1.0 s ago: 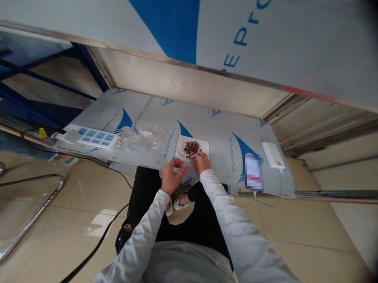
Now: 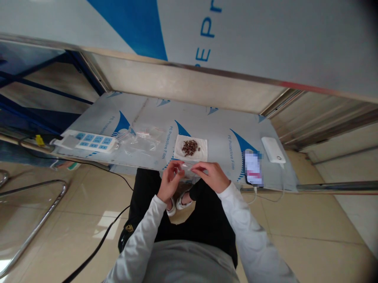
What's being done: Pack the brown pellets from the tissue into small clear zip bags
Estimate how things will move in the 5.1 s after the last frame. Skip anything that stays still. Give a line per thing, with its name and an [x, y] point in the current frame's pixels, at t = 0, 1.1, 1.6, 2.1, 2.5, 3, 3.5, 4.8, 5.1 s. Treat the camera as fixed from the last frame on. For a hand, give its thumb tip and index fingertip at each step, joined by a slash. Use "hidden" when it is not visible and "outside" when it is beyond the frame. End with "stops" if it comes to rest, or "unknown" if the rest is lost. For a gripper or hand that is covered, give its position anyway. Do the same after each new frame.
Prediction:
small clear zip bag: [187, 175] [188, 177] [190, 178] [193, 178] [195, 178] [219, 159] stops
left hand: [185, 170]/[184, 164] [186, 170]/[186, 171] [190, 171]/[190, 171] [194, 173]/[195, 173] [190, 171]/[193, 174] [159, 153]/[159, 154] unknown
right hand: [192, 170]/[190, 172] [193, 174]/[192, 172] [194, 174]/[193, 173] [199, 174]/[197, 174] [198, 172]/[197, 173] [223, 150]/[225, 148] [223, 164]/[224, 157] [195, 154]/[190, 149] [200, 157]/[194, 151]

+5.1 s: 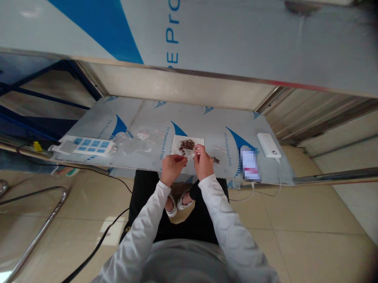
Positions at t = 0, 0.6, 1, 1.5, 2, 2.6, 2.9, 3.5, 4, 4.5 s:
small clear zip bag: [188, 157] [187, 161] [195, 180] [187, 178] [180, 177] [182, 172] [181, 173] [186, 165] [185, 168] [179, 169]
left hand: [186, 158]/[187, 161] [189, 165]/[188, 167] [196, 187]/[201, 168] [190, 183]/[192, 170] [187, 177]/[178, 168] [191, 171]/[182, 164] [190, 172]/[182, 165] [193, 166]/[190, 156] [191, 167]/[187, 160] [187, 165]/[179, 161]
right hand: [196, 155]/[190, 149] [193, 165]/[187, 159] [191, 181]/[190, 179] [186, 181]/[185, 177] [192, 155]/[192, 153] [189, 153]/[187, 153] [190, 151]/[187, 152] [191, 163]/[187, 164] [188, 164]/[183, 164] [194, 152]/[192, 151]

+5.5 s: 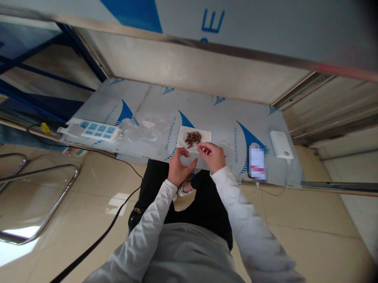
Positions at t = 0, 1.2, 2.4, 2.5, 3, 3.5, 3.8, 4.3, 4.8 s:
small clear zip bag: [186, 163] [193, 166] [196, 171] [197, 172] [201, 177] [206, 176] [212, 166] [224, 152] [226, 145]
left hand: [195, 160]/[188, 154] [195, 168]/[191, 155] [194, 165]/[193, 165] [194, 164]/[193, 164] [200, 168]/[200, 168] [199, 164]/[204, 169] [189, 155]/[193, 161] [154, 145]/[154, 144] unknown
right hand: [197, 150]/[194, 147] [199, 164]/[196, 166] [201, 168]/[201, 166] [203, 167]/[202, 167] [205, 169]/[206, 170] [211, 168]/[207, 167] [222, 154]/[219, 152] [220, 157]/[221, 150] [216, 161]/[216, 153]

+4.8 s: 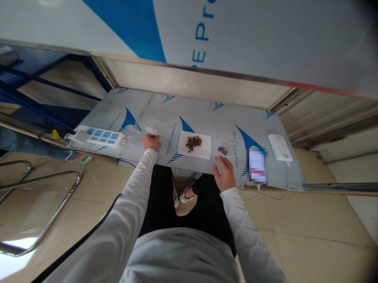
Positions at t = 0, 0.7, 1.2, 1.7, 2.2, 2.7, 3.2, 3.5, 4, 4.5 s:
small clear zip bag: hidden [186, 162] [189, 169] [189, 173] [188, 173] [184, 167] [185, 163] [183, 161] [186, 158] [180, 162]
right hand: [216, 164]/[215, 157] [197, 156]/[195, 154] [191, 172]/[188, 162] [192, 170]/[190, 164] [192, 174]/[187, 167] [193, 154]/[192, 152] [191, 152]/[188, 152] [192, 150]/[190, 149] [189, 155]/[188, 152] [199, 147]/[196, 144]

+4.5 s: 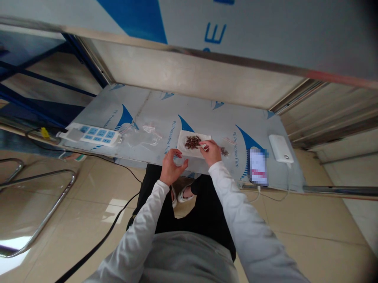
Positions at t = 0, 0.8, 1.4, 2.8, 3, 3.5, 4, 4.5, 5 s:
small clear zip bag: [180, 163] [180, 163] [183, 164] [185, 167] [189, 171] [188, 172] [193, 176] [196, 179] [197, 179]
left hand: [186, 160]/[181, 155] [186, 160]/[182, 155] [188, 164]/[187, 158] [194, 171]/[186, 156] [188, 170]/[185, 159] [185, 165]/[184, 164] [191, 168]/[190, 167] [194, 171]/[193, 170] [196, 173]/[195, 172]
right hand: [199, 147]/[196, 144] [198, 146]/[196, 144] [183, 162]/[179, 162] [186, 169]/[187, 170] [194, 169]/[192, 169] [192, 168]/[191, 167] [195, 171]/[195, 170] [199, 172]/[197, 170] [199, 174]/[198, 173]

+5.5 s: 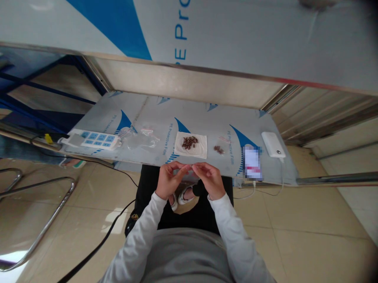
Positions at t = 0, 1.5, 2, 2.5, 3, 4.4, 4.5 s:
small clear zip bag: [191, 175] [218, 146] stops
small clear zip bag: hidden hidden [146, 139] [146, 141] [175, 150] [187, 172] [191, 172]
left hand: [189, 167]/[189, 169] [176, 160]/[178, 166] [153, 144]/[149, 142] [149, 143]/[146, 141] [171, 157]/[169, 148] [193, 182]/[191, 162] [193, 183]/[193, 160]
right hand: [194, 167]/[193, 168] [221, 139]/[226, 137] [222, 157]/[228, 150] [210, 176]/[211, 170] [176, 157]/[182, 146] [187, 173]/[186, 169] [186, 175]/[187, 173]

